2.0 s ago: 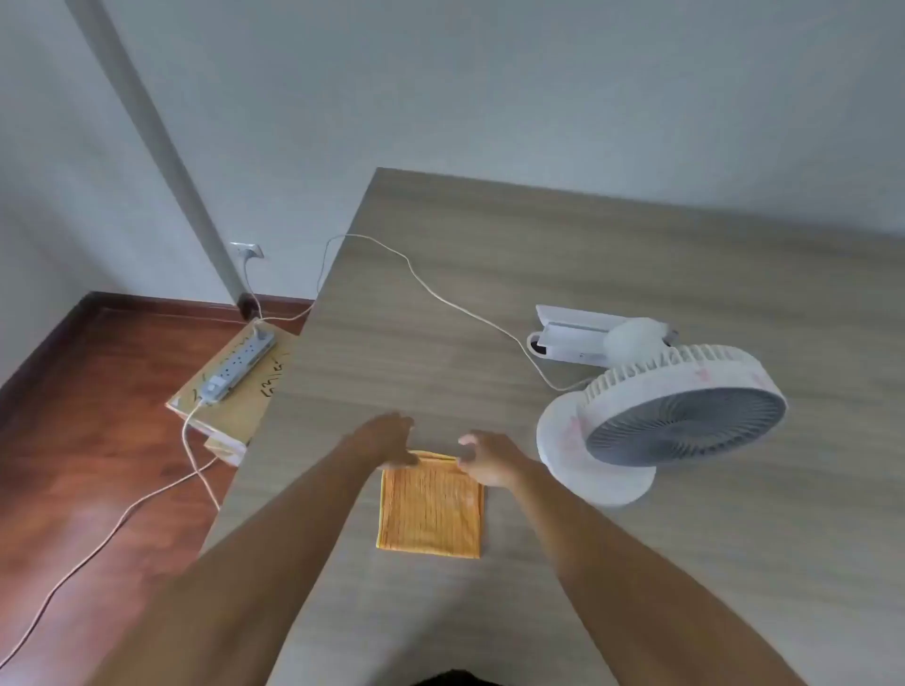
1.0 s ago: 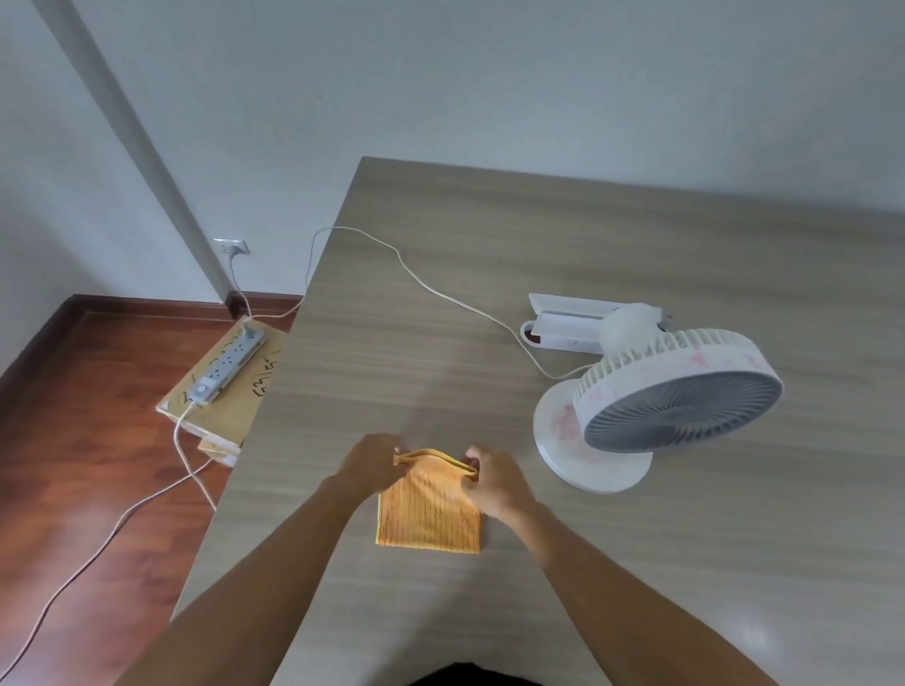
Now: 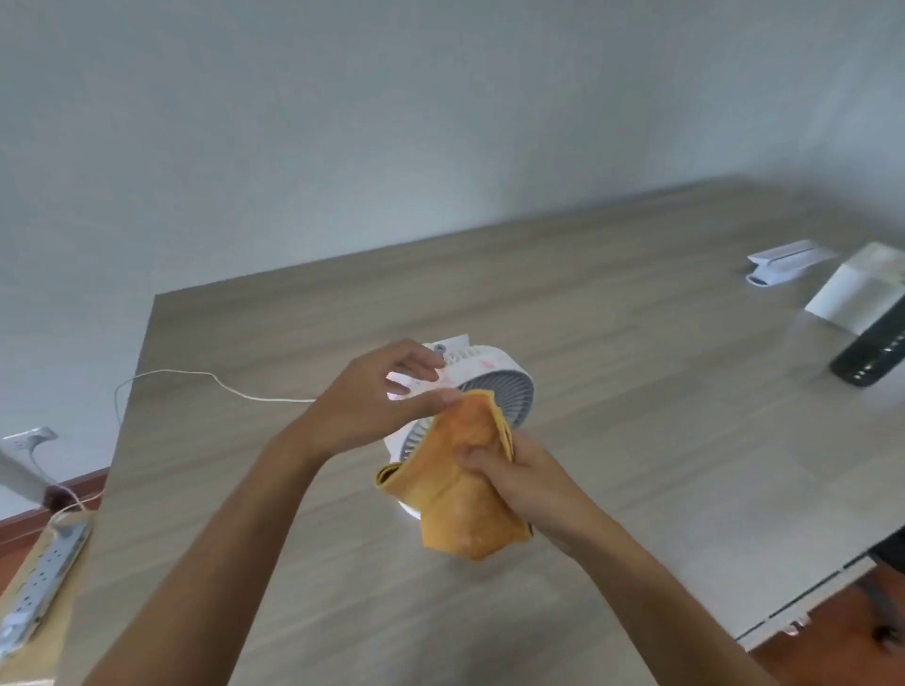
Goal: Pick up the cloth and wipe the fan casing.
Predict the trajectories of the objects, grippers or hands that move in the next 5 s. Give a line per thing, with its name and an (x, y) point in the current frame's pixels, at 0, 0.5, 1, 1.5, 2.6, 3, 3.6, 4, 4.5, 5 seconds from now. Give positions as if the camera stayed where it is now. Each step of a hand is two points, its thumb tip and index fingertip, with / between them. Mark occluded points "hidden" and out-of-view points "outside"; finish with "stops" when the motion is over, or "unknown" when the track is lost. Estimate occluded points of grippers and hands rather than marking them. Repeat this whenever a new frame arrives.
orange cloth: (455, 478) (607, 297) (496, 352) (500, 360) (540, 398) (491, 467) (527, 436) (543, 358) (489, 354) (477, 364)
left hand: (460, 401)/(446, 370) (468, 411)/(426, 356) (464, 398)/(433, 370) (477, 397)/(442, 373) (463, 402)/(432, 383) (461, 403)/(431, 380) (461, 403)/(431, 376) (459, 406)/(434, 369) (461, 407)/(436, 383) (454, 406)/(427, 388)
right hand: (458, 453)/(449, 447) (600, 298)/(604, 318) (488, 380)/(465, 341) (510, 382)/(490, 346) (536, 402)/(516, 397) (500, 443)/(472, 435) (523, 407)/(497, 409) (534, 372)/(513, 376) (486, 388)/(482, 338) (463, 412)/(457, 349)

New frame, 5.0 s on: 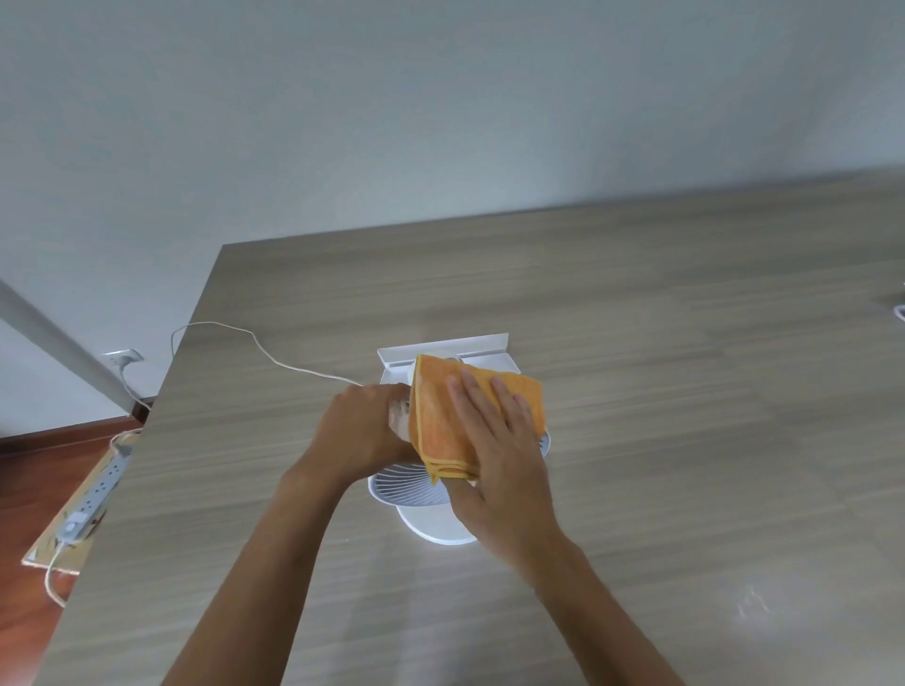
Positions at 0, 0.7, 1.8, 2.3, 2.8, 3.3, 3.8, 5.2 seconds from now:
orange cloth: (464, 412) (441, 405) (420, 417) (389, 457) (417, 521) (449, 523) (444, 520) (376, 455)
left hand: (438, 448)/(421, 412) (569, 406)/(545, 377) (405, 384)/(408, 359) (354, 420)/(394, 416) (392, 459)/(416, 442) (410, 460)/(445, 445) (403, 459)/(438, 441) (338, 436)/(359, 411)
right hand: (446, 458)/(455, 379) (534, 448)/(532, 407) (509, 442)/(519, 392) (511, 445)/(520, 397) (516, 443)/(522, 395) (516, 441)/(524, 395) (509, 406)/(501, 374) (505, 382)/(489, 384)

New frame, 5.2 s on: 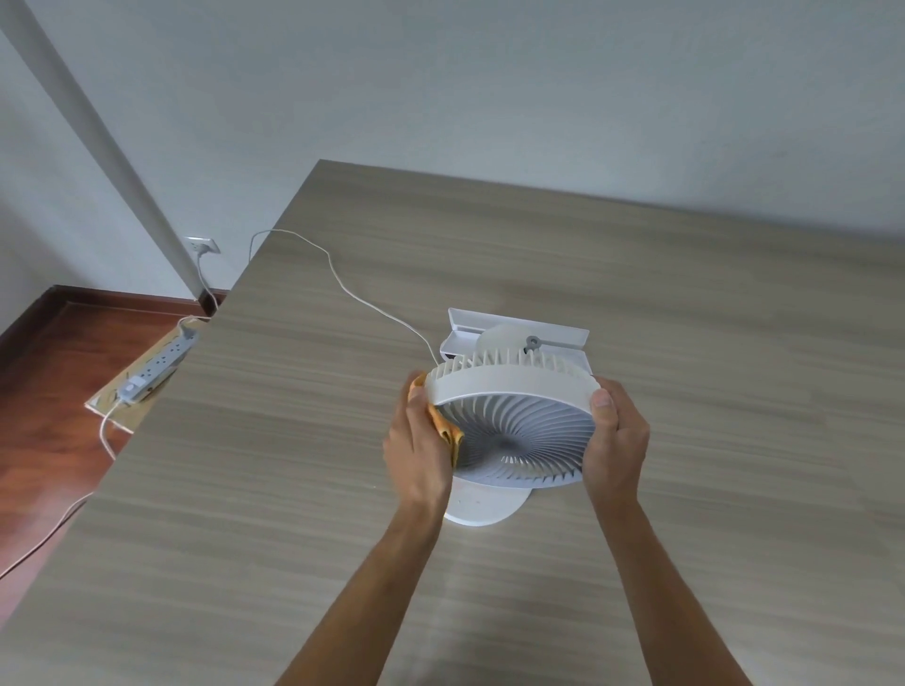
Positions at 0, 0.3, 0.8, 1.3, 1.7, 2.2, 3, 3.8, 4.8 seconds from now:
orange cloth: (440, 423) (449, 408) (485, 390) (483, 380) (424, 406) (448, 477) (493, 500) (492, 556) (650, 361)
left hand: (408, 392)/(431, 371) (462, 364)/(464, 334) (591, 388)/(571, 351) (475, 346)/(490, 331) (403, 380)/(434, 402) (430, 432)/(452, 417) (470, 449)/(497, 441) (493, 499)/(514, 515) (472, 315)/(485, 324)
right hand: (604, 391)/(576, 384) (606, 393)/(577, 388) (586, 399)/(572, 399) (596, 390)/(571, 391) (603, 397)/(575, 394) (607, 398)/(576, 395) (605, 397)/(576, 388) (624, 443)/(615, 441) (638, 380)/(670, 384)

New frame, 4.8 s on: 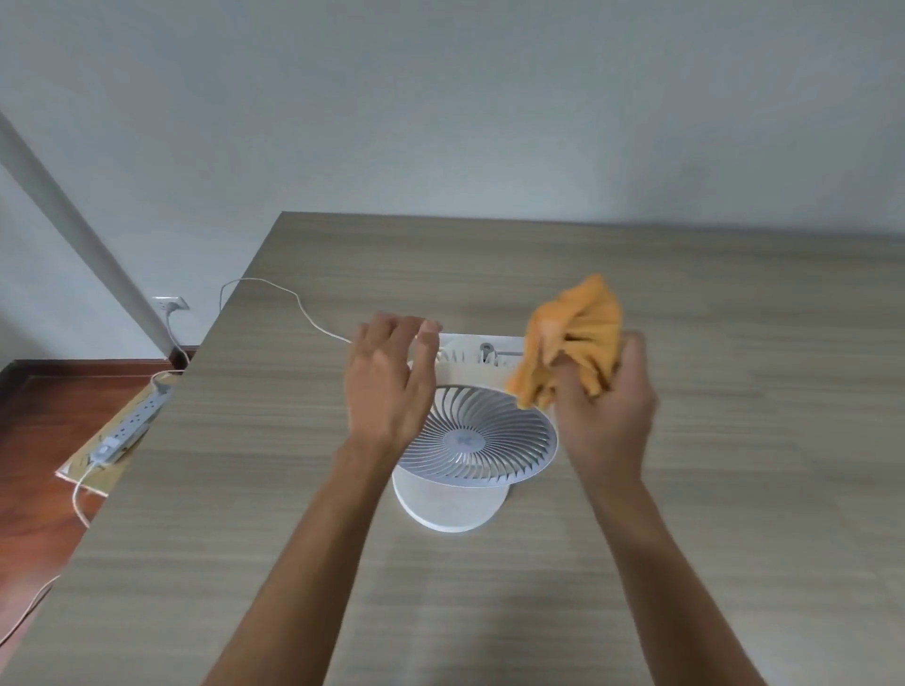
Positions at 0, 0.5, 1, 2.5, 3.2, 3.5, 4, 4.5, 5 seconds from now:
orange cloth: (571, 341) (502, 368) (563, 397) (522, 494) (491, 361) (561, 380) (555, 371) (490, 375) (469, 357)
left hand: (422, 321)/(437, 330) (439, 327)/(445, 367) (436, 326)/(442, 359) (445, 328)/(434, 378) (439, 325)/(441, 377) (438, 327)/(439, 376) (441, 328)/(438, 372) (402, 318)/(439, 356) (568, 376)/(544, 370)
right hand: (564, 358)/(589, 357) (509, 389)/(508, 361) (552, 419)/(539, 404) (532, 467)/(519, 461) (486, 388)/(492, 351) (565, 406)/(541, 405) (551, 398)/(540, 381) (531, 405)/(541, 341) (530, 440)/(536, 398)

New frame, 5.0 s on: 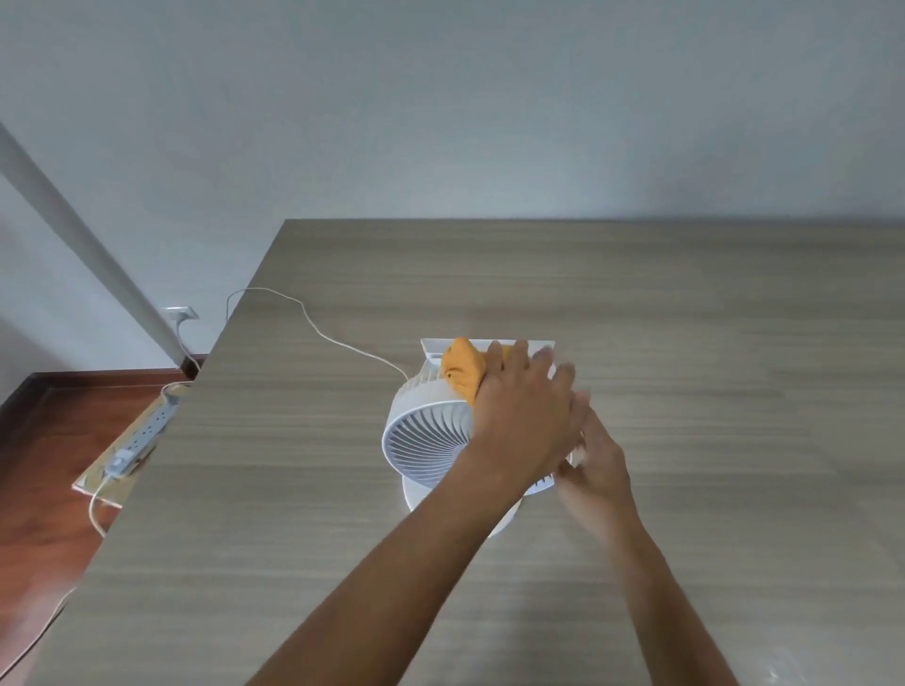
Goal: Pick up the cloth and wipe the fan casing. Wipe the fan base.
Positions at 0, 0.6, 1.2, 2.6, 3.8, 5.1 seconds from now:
orange cloth: (474, 368) (393, 407) (491, 525) (520, 607) (541, 471) (499, 463)
left hand: (577, 386)/(552, 379) (412, 376)/(434, 363) (447, 474)/(487, 469) (456, 567)/(474, 575) (454, 544)/(408, 488) (459, 544)/(421, 477)
right hand: (540, 452)/(545, 408) (540, 434)/(551, 391) (538, 433)/(549, 386) (532, 596)/(534, 597) (548, 476)/(560, 455) (508, 468)/(493, 445)

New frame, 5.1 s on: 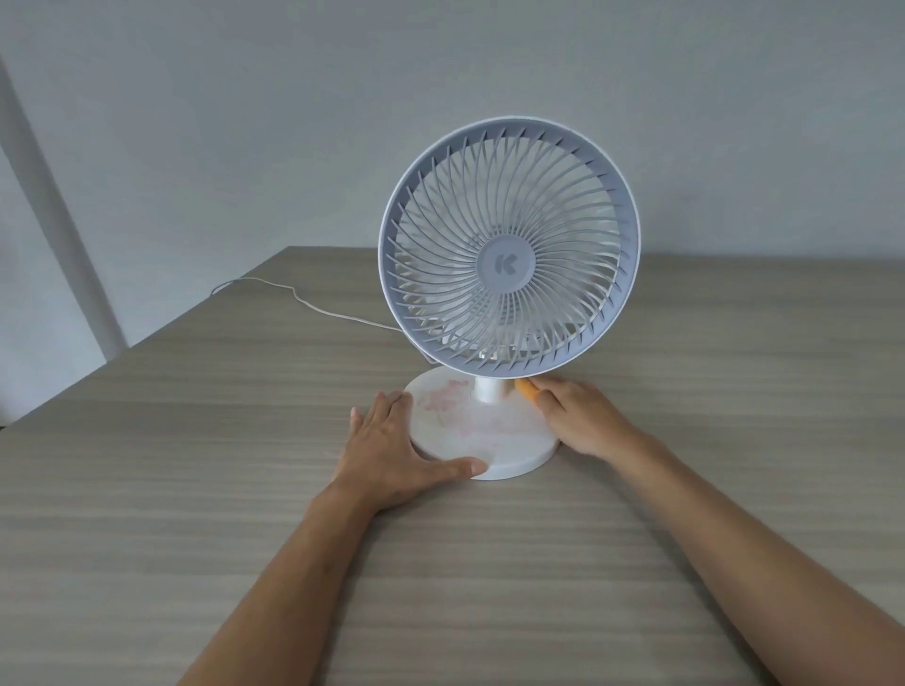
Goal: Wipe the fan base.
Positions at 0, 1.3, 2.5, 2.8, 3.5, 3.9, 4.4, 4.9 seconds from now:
orange cloth: (529, 389) (486, 413) (483, 412) (483, 419) (490, 433) (488, 413) (480, 401) (482, 409)
left hand: (482, 464)/(424, 400) (404, 376)/(422, 383) (501, 408)/(462, 376) (483, 416)/(474, 419) (488, 440)/(477, 401) (489, 410)/(477, 412) (482, 389)/(464, 393) (483, 401)/(458, 388)
right hand: (542, 389)/(518, 370) (443, 437)/(443, 394) (491, 460)/(521, 370) (493, 468)/(520, 372) (502, 490)/(531, 371) (486, 452)/(527, 376) (482, 454)/(524, 391) (502, 463)/(531, 373)

